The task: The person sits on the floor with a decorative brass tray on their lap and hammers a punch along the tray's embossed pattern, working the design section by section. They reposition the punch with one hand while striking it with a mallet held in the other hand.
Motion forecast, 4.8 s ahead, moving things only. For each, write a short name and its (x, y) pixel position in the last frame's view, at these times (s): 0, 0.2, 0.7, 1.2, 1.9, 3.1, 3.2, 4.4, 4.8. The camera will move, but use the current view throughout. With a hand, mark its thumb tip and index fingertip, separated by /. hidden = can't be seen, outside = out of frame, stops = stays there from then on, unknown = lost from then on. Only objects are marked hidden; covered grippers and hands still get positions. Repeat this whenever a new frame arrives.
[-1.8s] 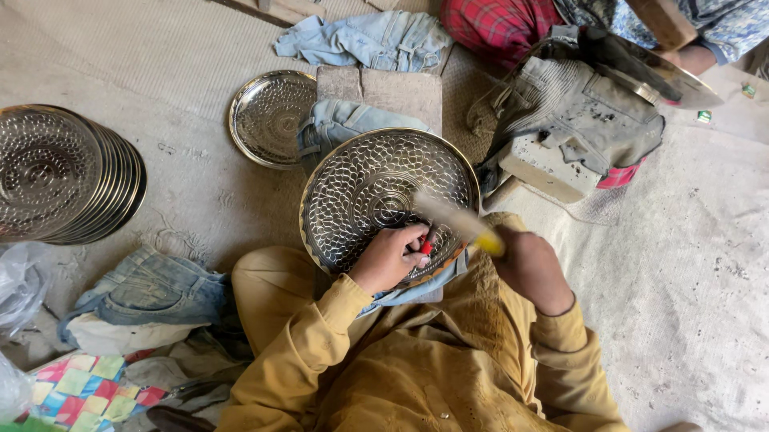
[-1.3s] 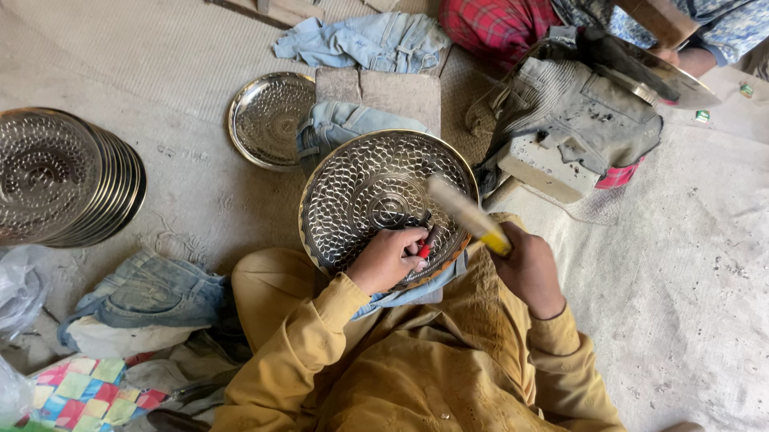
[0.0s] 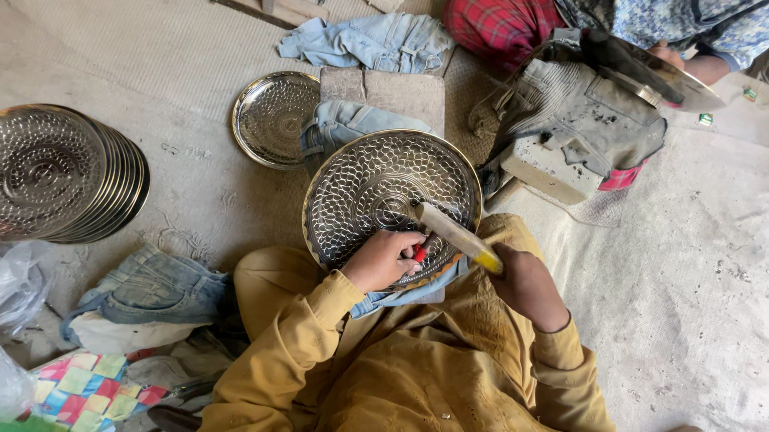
wooden mallet stick with yellow tape: (460, 238) (463, 239) (478, 229) (456, 243) (482, 234) (475, 251) (482, 245) (484, 245) (490, 208)
metal punch with red grip: (422, 251) (423, 251) (419, 253) (418, 254) (415, 255) (410, 258) (410, 258) (406, 261) (373, 219)
left hand: (418, 267)/(424, 244) (418, 265)/(427, 242) (413, 267)/(424, 245) (411, 267)/(422, 247) (405, 268)/(418, 249) (399, 267)/(410, 261) (400, 268)/(411, 257) (395, 274)/(405, 257) (381, 235)/(378, 222)
right hand: (485, 271)/(485, 257) (486, 270)/(487, 260) (483, 265)/(487, 254) (475, 276)/(476, 264) (483, 273)/(489, 254) (483, 286)/(486, 276) (479, 295)/(478, 284) (477, 287)/(483, 271) (464, 245)/(474, 237)

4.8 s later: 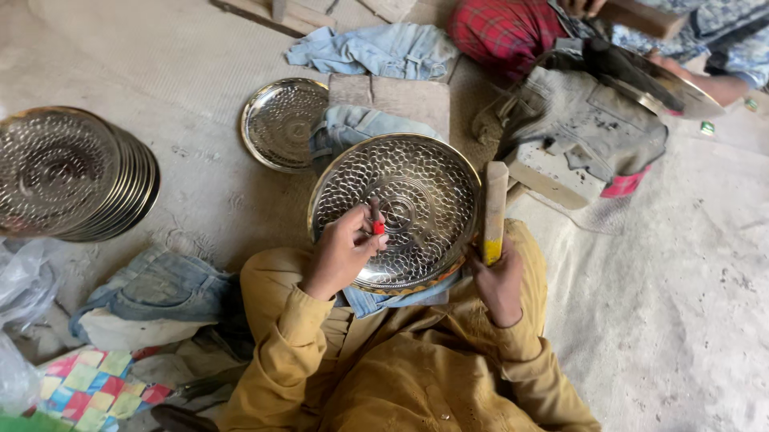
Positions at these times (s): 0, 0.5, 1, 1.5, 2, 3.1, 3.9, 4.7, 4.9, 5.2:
wooden mallet stick with yellow tape: (494, 214) (495, 166) (489, 230) (498, 225) (502, 216) (482, 241) (479, 248) (475, 249) (477, 248) (491, 240)
metal punch with red grip: (377, 222) (425, 240) (436, 247) (437, 247) (438, 247) (436, 252) (433, 257) stops
left hand: (385, 238)/(383, 225) (434, 259)/(431, 236) (437, 264)/(441, 233) (439, 266)/(441, 236) (437, 263)/(443, 241) (434, 269)/(439, 245) (428, 274)/(435, 253) stops
right hand: (467, 250)/(478, 241) (478, 209)/(504, 182) (506, 271)/(508, 229) (529, 258)/(521, 223) (526, 254)/(523, 215) (518, 269)/(496, 236) (510, 274)/(495, 245) (503, 281)/(495, 250) (503, 278)/(495, 250) (505, 276)/(510, 239)

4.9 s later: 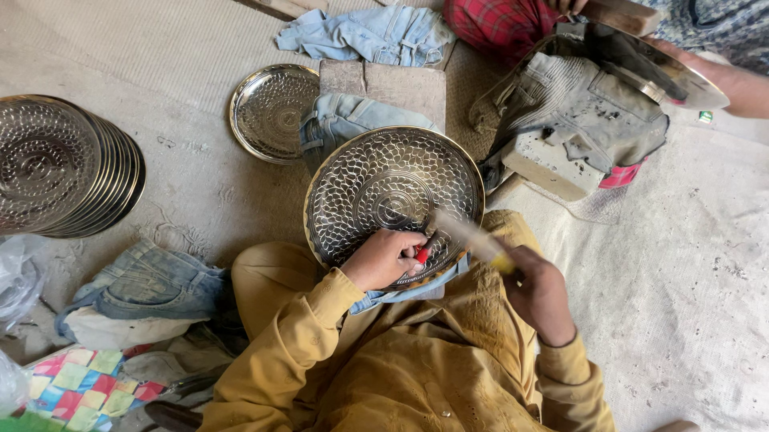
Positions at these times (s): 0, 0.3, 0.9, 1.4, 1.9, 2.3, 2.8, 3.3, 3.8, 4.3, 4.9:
wooden mallet stick with yellow tape: (473, 240) (487, 232) (490, 230) (466, 247) (481, 238) (481, 238) (474, 241) (480, 241) (474, 204) (471, 178) (479, 195)
metal punch with red grip: (425, 251) (424, 251) (420, 252) (418, 254) (417, 253) (416, 254) (414, 255) (411, 254) (363, 220) (423, 243) (427, 235)
left hand: (420, 267)/(427, 243) (420, 266)/(429, 247) (415, 266)/(424, 248) (410, 267)/(421, 248) (409, 266)/(420, 248) (406, 265)/(419, 245) (405, 266)/(418, 246) (402, 266)/(416, 247) (375, 237)/(367, 217) (428, 261)/(425, 235) (430, 253)/(429, 224)
right hand: (499, 270)/(491, 242) (501, 267)/(506, 231) (500, 268)/(511, 233) (498, 283)/(486, 245) (499, 271)/(501, 242) (499, 276)/(500, 242) (495, 279)/(492, 246) (498, 272)/(496, 244) (463, 240)/(470, 229) (468, 208)/(488, 208) (497, 229)/(505, 211)

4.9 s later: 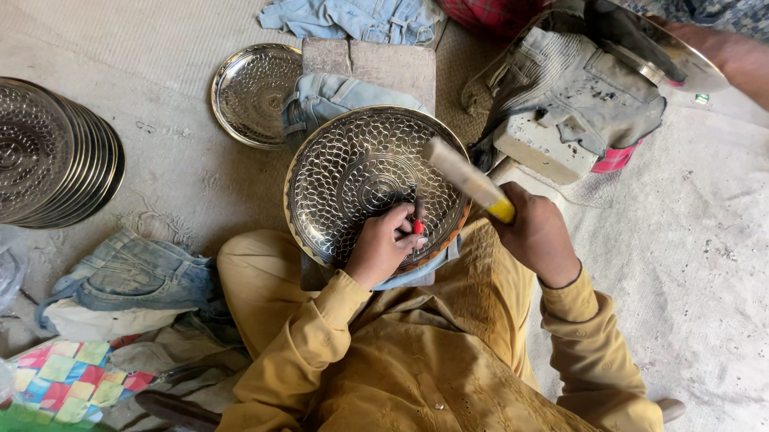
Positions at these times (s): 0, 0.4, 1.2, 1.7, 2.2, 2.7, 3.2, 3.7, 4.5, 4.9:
wooden mallet stick with yellow tape: (471, 180) (465, 194) (461, 208) (472, 189) (459, 213) (473, 190) (455, 215) (475, 194) (469, 203) (468, 208)
metal punch with red grip: (418, 221) (420, 222) (420, 226) (421, 228) (420, 230) (421, 231) (420, 234) (418, 236) stops
left hand: (422, 239)/(420, 210) (424, 243)/(420, 212) (420, 242)/(425, 213) (417, 244)/(422, 216) (414, 244)/(421, 219) (416, 246)/(425, 226) (416, 253)/(422, 227) (414, 254)/(417, 232) stops
right hand: (488, 214)/(497, 196) (501, 213)/(498, 202) (501, 228)/(494, 215) (496, 221)/(499, 208) (492, 237)/(485, 217) (493, 224)/(495, 204) (487, 240)/(482, 224) (488, 230)/(493, 216) (482, 236)/(486, 217) (482, 238)/(487, 223)

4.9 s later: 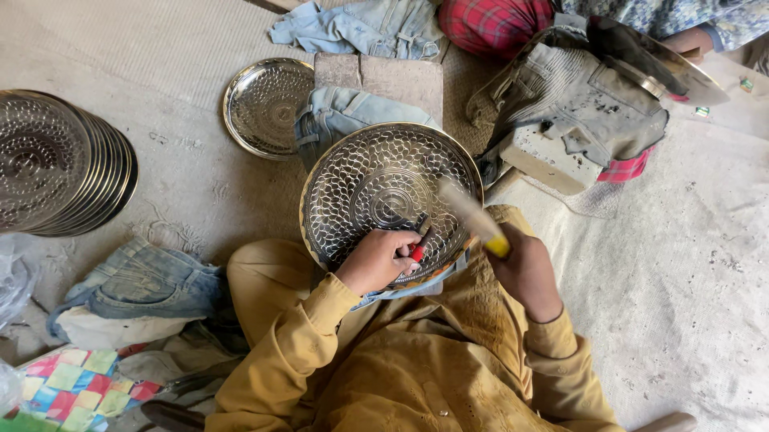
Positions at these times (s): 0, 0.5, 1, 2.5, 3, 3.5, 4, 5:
embossed round brass tray: (390, 205) (390, 205) (390, 205) (390, 205) (389, 193) (382, 192) (391, 198) (391, 198)
wooden mallet stick with yellow tape: (473, 218) (463, 238) (480, 223) (459, 244) (492, 178) (470, 138) (479, 187) (479, 197)
metal punch with red grip: (421, 248) (419, 249) (419, 249) (412, 251) (347, 239) (415, 218) (429, 212) (433, 215)
left hand: (415, 266)/(421, 246) (413, 265)/(421, 248) (410, 264)/(420, 246) (403, 264)/(412, 247) (364, 253)/(353, 235) (425, 234)/(421, 212) (434, 229)/(434, 203) (432, 232)/(432, 202)
right hand: (488, 248)/(493, 233) (487, 269)/(484, 248) (489, 257)/(495, 239) (482, 273)/(483, 258) (465, 217)/(470, 213) (467, 186)/(483, 158) (514, 217)/(508, 176) (531, 211)/(502, 187)

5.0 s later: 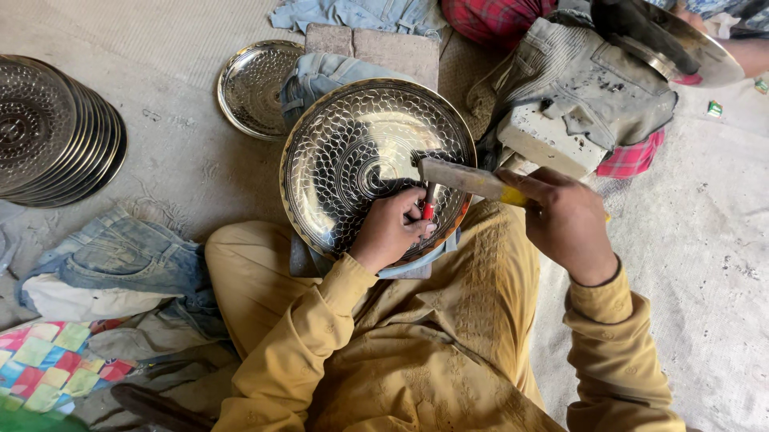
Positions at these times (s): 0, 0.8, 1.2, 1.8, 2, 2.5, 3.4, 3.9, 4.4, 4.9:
wooden mallet stick with yellow tape: (475, 182) (470, 185) (469, 187) (468, 189) (467, 185) (460, 185) (477, 170) (454, 198) (470, 191) (465, 195)
metal punch with red grip: (429, 205) (430, 209) (431, 211) (429, 215) (429, 216) (428, 218) (425, 221) (423, 222) (421, 227) (420, 231)
left hand: (427, 223)/(429, 192) (423, 226)/(428, 200) (424, 227)/(431, 211) (423, 233)/(427, 204) (422, 232)/(428, 206) (420, 233)/(426, 208) (417, 239)/(422, 221) (415, 235)/(422, 223) (413, 243)/(422, 233) (414, 247)/(421, 236)
right hand: (529, 199)/(499, 171) (521, 208)/(491, 177) (519, 209)/(492, 178) (514, 211)/(489, 179) (513, 208)/(492, 177) (502, 213)/(485, 181) (507, 210)/(505, 171) (498, 229)/(478, 195) (500, 225)/(497, 192) (500, 237)/(493, 201)

